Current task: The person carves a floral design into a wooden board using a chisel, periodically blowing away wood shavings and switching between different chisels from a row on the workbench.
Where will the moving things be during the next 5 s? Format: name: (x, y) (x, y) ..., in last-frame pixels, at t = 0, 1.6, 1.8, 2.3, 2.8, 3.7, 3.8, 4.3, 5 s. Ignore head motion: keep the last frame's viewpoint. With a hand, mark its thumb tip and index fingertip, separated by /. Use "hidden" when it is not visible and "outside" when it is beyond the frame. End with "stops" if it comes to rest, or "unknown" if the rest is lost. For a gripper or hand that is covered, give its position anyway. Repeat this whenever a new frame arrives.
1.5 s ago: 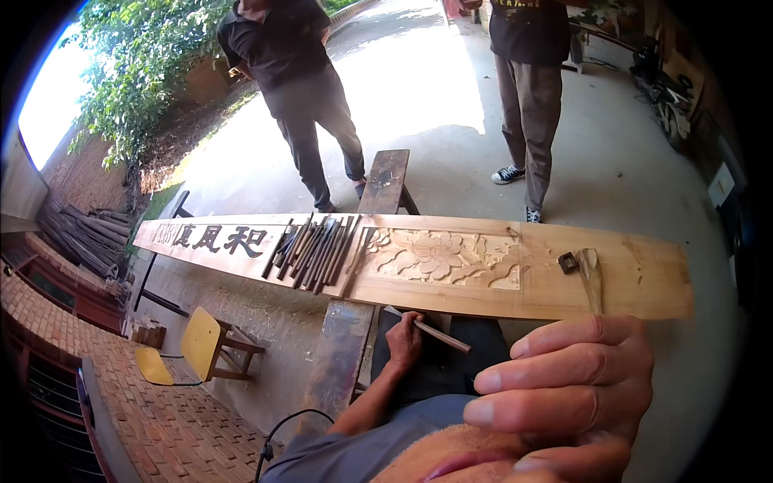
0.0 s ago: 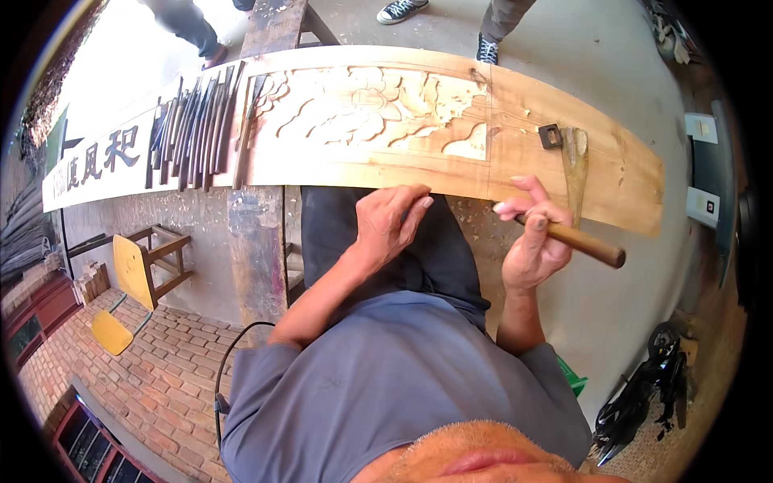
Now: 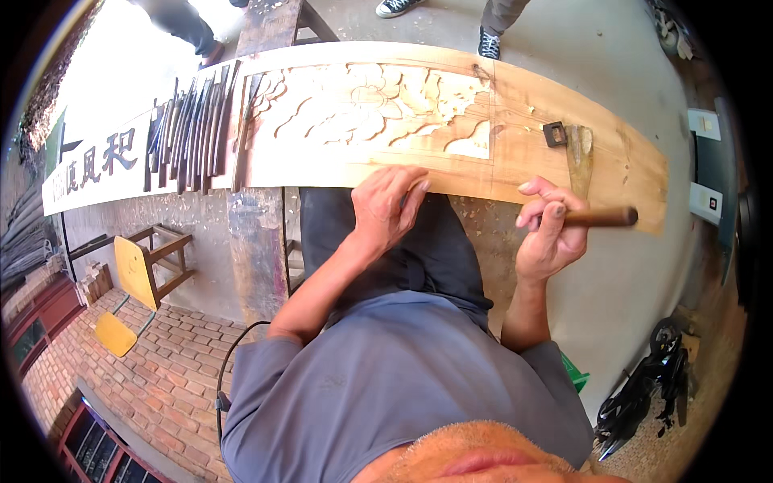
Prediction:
wooden-handled chisel with flared blade: (565, 217) (342, 45) (346, 43) (347, 43) (350, 47) (347, 52) (349, 52) (365, 58) (328, 89)
left hand: (428, 189)/(424, 172) (357, 81)/(350, 65) (361, 82)/(357, 63) (357, 79)/(355, 60) (360, 74)/(359, 67) (361, 82)/(353, 62) (360, 83)/(353, 64) (377, 81)/(371, 75) (343, 117)/(325, 96)
right hand: (550, 207)/(538, 199) (314, 27)/(326, 31) (319, 24)/(331, 27) (321, 24)/(333, 27) (330, 26)/(338, 33) (327, 35)/(335, 40) (332, 33)/(339, 40) (348, 35)/(356, 42) (299, 85)/(307, 74)

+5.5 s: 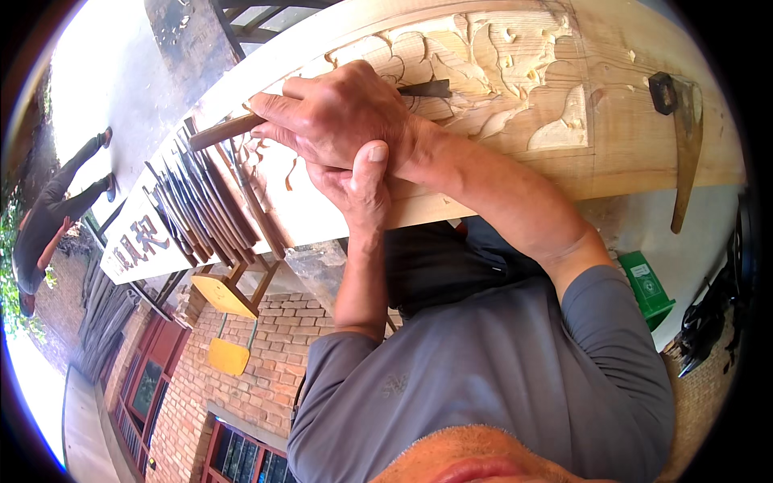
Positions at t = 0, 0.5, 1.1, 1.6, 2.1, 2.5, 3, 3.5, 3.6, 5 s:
wooden-handled chisel with flared blade: (320, 109) (348, 95) (317, 104) (344, 97) (331, 108) (359, 97) (339, 108) (342, 108) (349, 101) (352, 128)
left hand: (367, 149)/(328, 107) (401, 140)/(357, 100) (372, 156)/(305, 107) (398, 157)/(317, 106) (375, 162)/(283, 119) (402, 155)/(307, 104) (386, 166)/(284, 119) (398, 173)/(295, 116) (400, 164)/(299, 109) (444, 166)/(381, 124)
right hand: (264, 138)/(274, 110) (293, 116)/(311, 92) (265, 136)/(261, 108) (287, 126)/(285, 97) (276, 139)/(274, 106) (297, 123)/(298, 93) (284, 136)/(279, 106) (288, 132)/(288, 107) (289, 123)/(292, 100) (304, 170)/(312, 140)

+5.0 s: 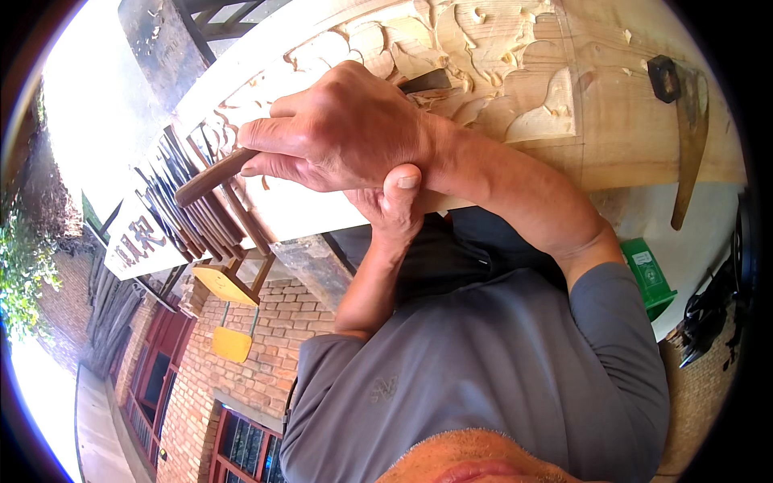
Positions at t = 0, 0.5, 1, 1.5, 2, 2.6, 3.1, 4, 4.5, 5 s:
wooden-handled chisel with flared blade: (314, 129) (316, 125) (330, 122) (684, 70) (577, 4) (581, 9) outside (600, 24) (390, 214) (390, 209)
left hand: (411, 163)/(352, 119) (405, 186)/(349, 113) (434, 195)/(359, 114) (485, 125)/(410, 70) (534, 177)/(509, 143) (523, 153)/(506, 144) (519, 157)/(505, 152) (526, 178)/(490, 105) (456, 253)/(427, 160) (451, 259)/(424, 166)
right hand: (270, 175)/(274, 146) (270, 150)/(282, 137) (274, 158)/(285, 133) unknown

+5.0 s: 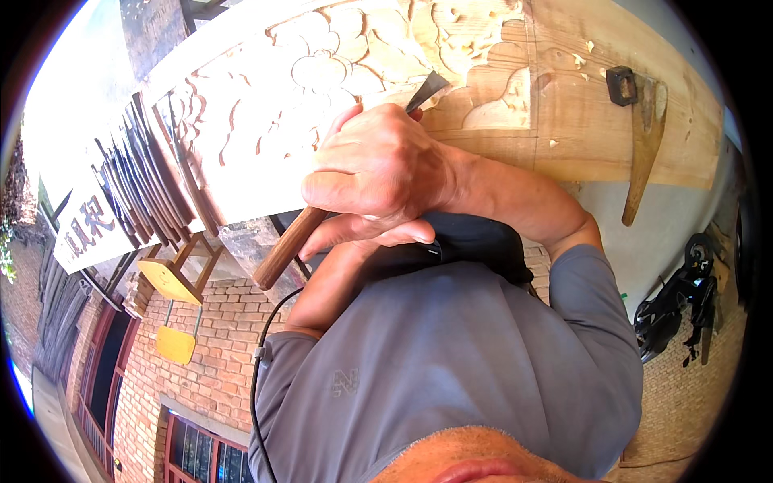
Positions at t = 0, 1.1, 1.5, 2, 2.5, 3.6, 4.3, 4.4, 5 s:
wooden-handled chisel with flared blade: (350, 179) (553, 1) outside outside outside (352, 236) (311, 234) stops
left hand: (405, 240)/(383, 151) (496, 143)/(466, 92) (497, 153)/(482, 94) (498, 150)/(484, 98) (488, 169)/(477, 166) (287, 265)/(303, 216) (231, 329)/(260, 251) (231, 330)/(260, 251) (227, 338)/(261, 246)

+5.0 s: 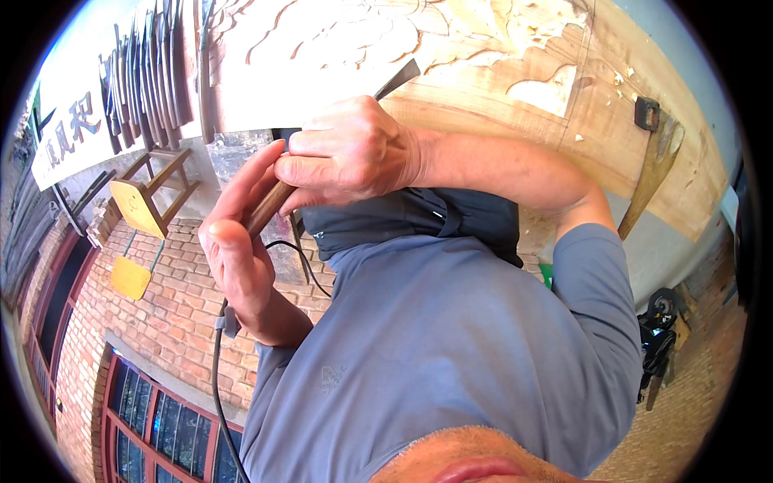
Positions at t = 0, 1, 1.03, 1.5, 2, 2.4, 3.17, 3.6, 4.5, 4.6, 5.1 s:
wooden-handled chisel with flared blade: (326, 147) (337, 121) (335, 124) (335, 117) (362, 95) (354, 140) (347, 133) (364, 93) (350, 112) (343, 110) (353, 91)
left hand: (205, 236)/(267, 151) (157, 201)/(264, 119) (146, 211)/(250, 119) (135, 204)/(237, 115) (164, 160)/(289, 86) (213, 242)/(296, 146) (273, 210)/(291, 139) (247, 119)/(291, 91) (201, 179)/(288, 120) (191, 155)/(280, 117) (144, 184)/(275, 93)
right hand: (293, 206)/(303, 174) (299, 173)/(306, 145) (298, 176)/(308, 147) (295, 165)/(303, 137) (306, 143)/(320, 115) (307, 202)/(325, 172) (303, 203)/(321, 170) (292, 162)/(313, 137) (299, 172)/(320, 144) (291, 162)/(311, 134) (293, 138)/(313, 110)

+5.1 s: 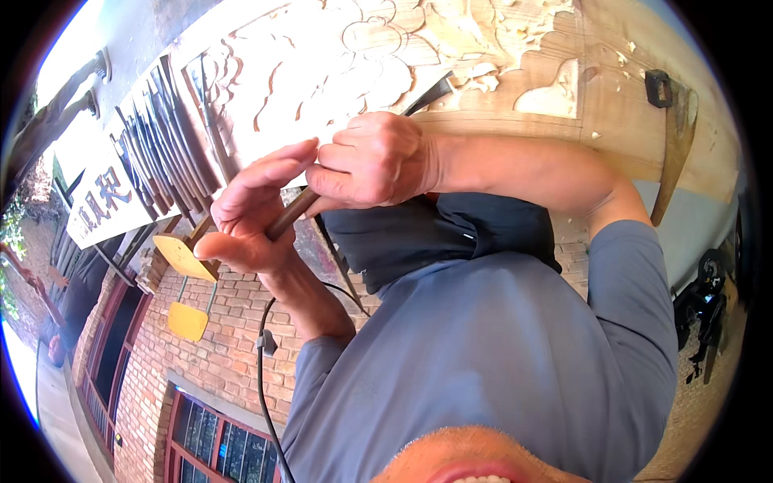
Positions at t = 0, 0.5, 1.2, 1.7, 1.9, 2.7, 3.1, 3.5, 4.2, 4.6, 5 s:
wooden-handled chisel with flared blade: (359, 151) (363, 145) (377, 209) (375, 212) (371, 201) (370, 157) (366, 224) (653, 128) (724, 207) (714, 146) (714, 154)
left hand: (189, 275)/(286, 169) (171, 263)/(275, 151) (295, 337)/(333, 216) (300, 339)/(332, 218) (283, 322)/(325, 209) (266, 205)/(312, 151) (229, 279)/(261, 233) (256, 372)/(270, 345) (336, 262)/(332, 248) (437, 234)/(433, 227) (480, 162)/(468, 132)
right hand: (314, 205)/(326, 177) (317, 198)/(336, 169) (358, 265)/(359, 242) (364, 278)/(372, 248) (354, 271)/(364, 239) (326, 217)/(340, 186) (355, 238)/(372, 215) (663, 128)/(658, 100) unknown

